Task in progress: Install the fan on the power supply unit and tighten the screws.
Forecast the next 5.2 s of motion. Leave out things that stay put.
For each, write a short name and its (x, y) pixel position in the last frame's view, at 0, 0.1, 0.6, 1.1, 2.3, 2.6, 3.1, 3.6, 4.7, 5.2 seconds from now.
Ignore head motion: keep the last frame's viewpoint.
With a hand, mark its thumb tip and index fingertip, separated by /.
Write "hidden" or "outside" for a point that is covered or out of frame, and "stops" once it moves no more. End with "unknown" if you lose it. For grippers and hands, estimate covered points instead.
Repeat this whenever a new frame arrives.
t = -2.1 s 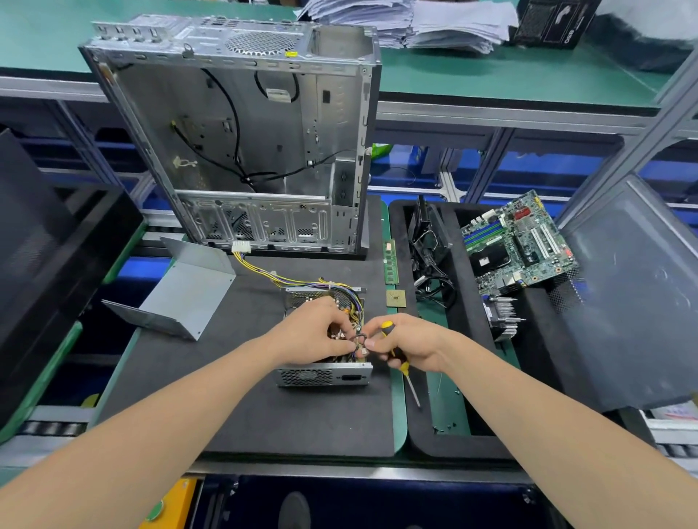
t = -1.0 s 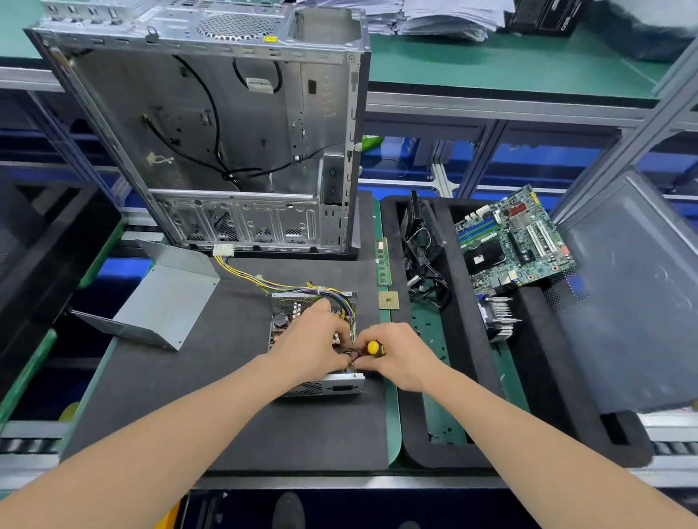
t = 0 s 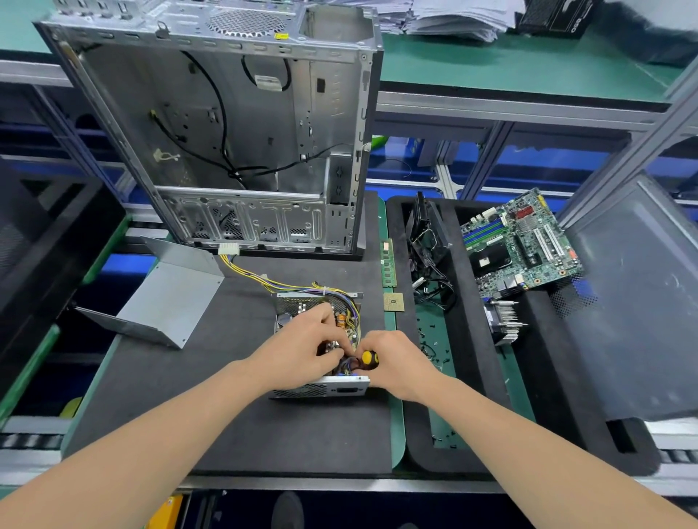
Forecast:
grey metal power supply unit: (318, 349) (319, 349) (319, 349) (319, 349) (309, 347) (305, 340) (297, 344) (298, 320) (308, 303) (316, 299)
yellow and black screwdriver: (369, 359) (367, 357) (366, 357) (370, 358) (341, 315) (336, 287) (344, 295) (334, 267) (387, 245) (389, 331)
left hand: (342, 351)/(355, 354) (342, 350)/(356, 354) (344, 350)/(358, 354) (332, 337)/(345, 343) (298, 338)/(295, 338) (294, 306)/(294, 325) (284, 300)/(292, 282) (281, 273)/(258, 276) (300, 249)/(298, 266) (357, 350)/(375, 350)
right hand: (350, 371)/(354, 364) (349, 372)/(354, 367) (352, 372)/(365, 371) (354, 374)/(370, 372) (309, 338)/(310, 316) (307, 309)/(314, 300) (312, 318)/(313, 305) (307, 286)/(310, 288) (367, 215)/(383, 252) (371, 341)/(375, 330)

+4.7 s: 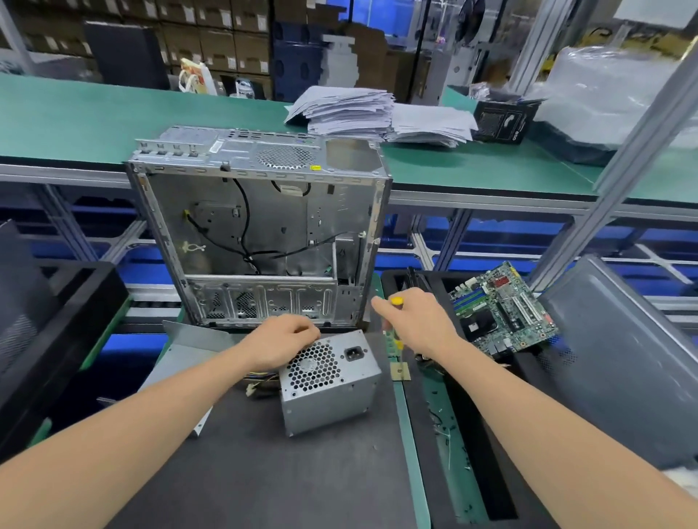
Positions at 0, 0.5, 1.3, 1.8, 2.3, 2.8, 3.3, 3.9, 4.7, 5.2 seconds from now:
yellow and black screwdriver: (397, 322) (401, 402) (372, 437) stops
small black screw: hidden hidden hidden hidden hidden (357, 327) hidden hidden (342, 336) (335, 337)
left hand: (318, 328)/(315, 344) (380, 424)/(396, 423) (374, 421)/(381, 419) (356, 425)/(372, 408) (338, 351)/(346, 342) (317, 341)/(320, 349) (327, 336)/(325, 359) (313, 346)/(323, 361) (310, 350)/(327, 352) (308, 350)/(327, 352)
right hand: (379, 297)/(393, 329) (387, 413)/(389, 402) (447, 390)/(438, 385) (447, 394)/(437, 391) (426, 347)/(420, 343) (358, 333)/(361, 321) (360, 339)/(357, 333) (355, 338)/(352, 333) (347, 337)/(345, 329) (337, 336)/(336, 327)

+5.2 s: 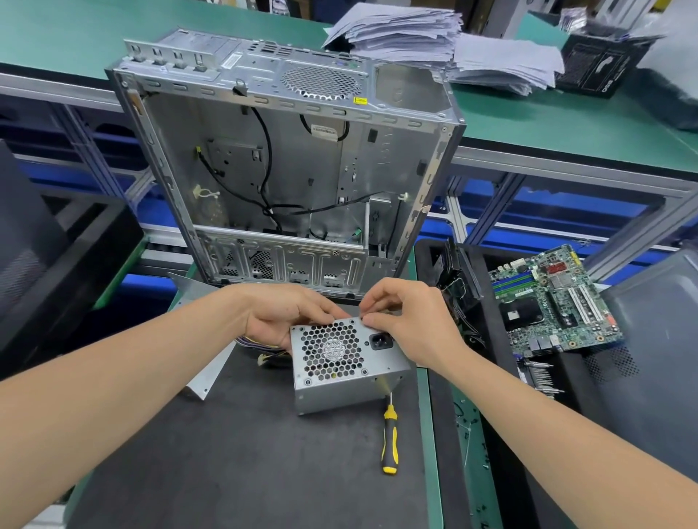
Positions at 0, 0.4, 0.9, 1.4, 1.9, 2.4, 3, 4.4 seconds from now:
yellow and black screwdriver: (390, 430) (390, 430) (390, 430) (390, 430) (390, 430) (390, 430) (413, 406) (380, 280)
small black screw: (361, 317) (350, 317) (348, 318) (347, 320) (346, 321) (352, 322) stops
left hand: (329, 328)/(350, 333) (334, 328)/(351, 334) (326, 329)/(342, 331) (329, 331)/(351, 340) (330, 330)/(345, 336) (360, 318)/(349, 330) (364, 324)/(342, 326) (344, 324)/(344, 332)
right hand: (365, 318)/(365, 308) (355, 315)/(350, 308) (376, 311)/(349, 302) (353, 321)/(351, 310) (349, 322)/(350, 313) (415, 311)/(406, 311) (410, 404)/(416, 400) (372, 266)/(379, 257)

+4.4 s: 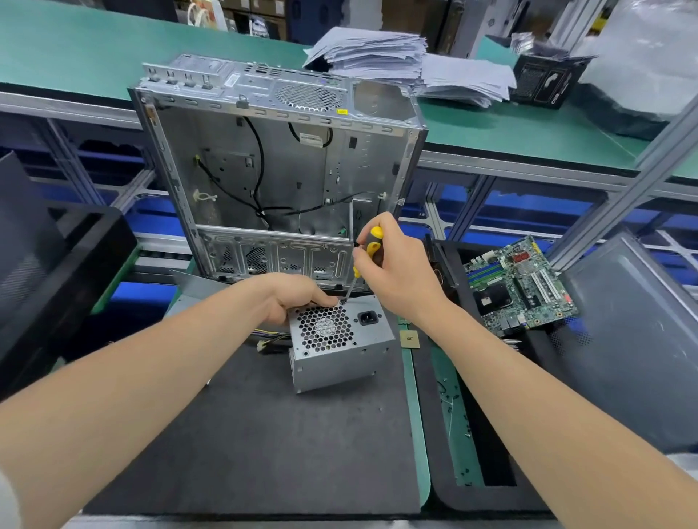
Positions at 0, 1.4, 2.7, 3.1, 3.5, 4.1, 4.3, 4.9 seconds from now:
yellow and black screwdriver: (364, 260) (352, 258) (349, 261) stops
left hand: (335, 307)/(335, 315) (340, 302)/(321, 299) (339, 301)/(311, 289) (340, 303)/(320, 298) (333, 307)/(332, 313) (337, 312)/(332, 316) stops
right hand: (357, 248)/(362, 240) (330, 240)/(363, 244) (330, 253)/(346, 249) (333, 255)/(345, 254) (335, 248)/(336, 244) (354, 258)/(344, 256) (329, 249)/(351, 246) (337, 255)/(352, 251)

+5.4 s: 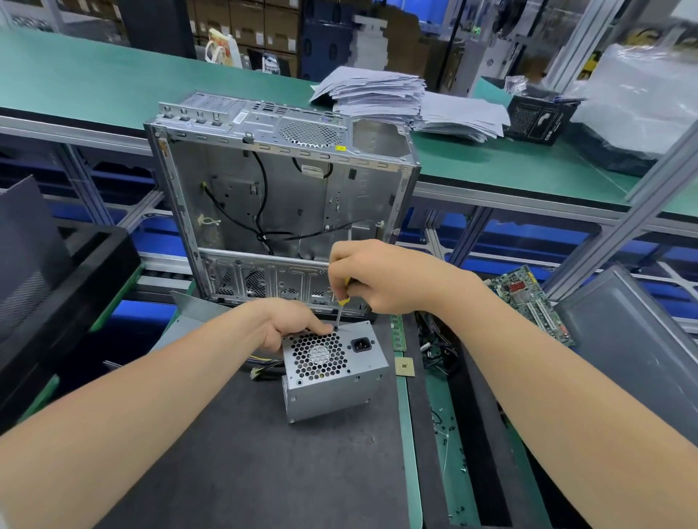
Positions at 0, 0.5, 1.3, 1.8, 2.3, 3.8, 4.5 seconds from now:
yellow and black screwdriver: (345, 294) (339, 291) (342, 292) (337, 292) (350, 294) (342, 292) (365, 308)
left hand: (331, 336)/(328, 344) (331, 336)/(330, 343) (332, 335)/(328, 341) (330, 334)/(330, 340) (331, 336)/(329, 342) (329, 334)/(332, 336) (322, 319)/(330, 320)
right hand: (351, 292)/(344, 299) (327, 270)/(354, 277) (327, 289)/(344, 284) (337, 295)/(332, 293) (345, 264)/(373, 276) (337, 288)/(335, 282) (371, 307)/(380, 307)

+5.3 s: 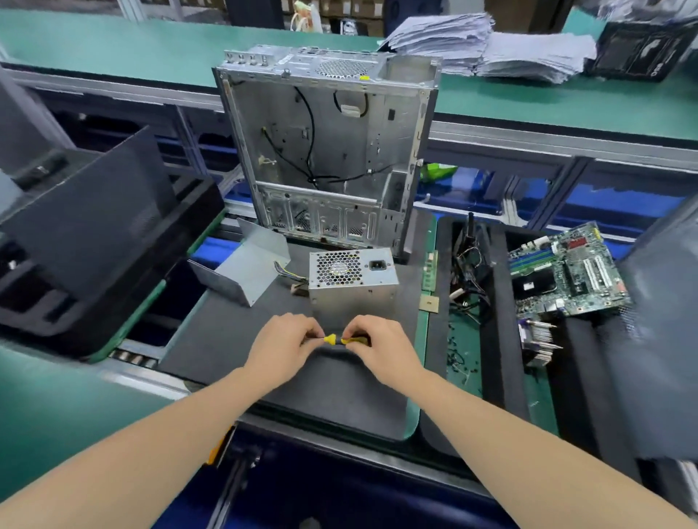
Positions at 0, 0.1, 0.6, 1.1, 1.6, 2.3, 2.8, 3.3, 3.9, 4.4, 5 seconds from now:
small black screw: hidden hidden hidden hidden hidden hidden hidden hidden (449, 262) (346, 260) (323, 255)
left hand: (323, 339)/(322, 338) (325, 339)/(329, 337) (383, 331)/(391, 328) (446, 336)/(456, 336) (428, 327)/(445, 325) (426, 326)/(444, 325) (427, 326)/(444, 325) (425, 327)/(445, 326) (439, 260)/(445, 262) (340, 253)/(343, 251) (320, 259)/(321, 253)
right hand: (350, 345)/(346, 340) (353, 349)/(349, 345) (422, 340)/(418, 334) (522, 356)/(511, 349) (474, 354)/(462, 348) (474, 342)/(473, 342) (472, 359)/(462, 356) (465, 358)/(468, 350) (455, 265)/(462, 253) (345, 272)/(354, 265) (317, 347)/(319, 346)

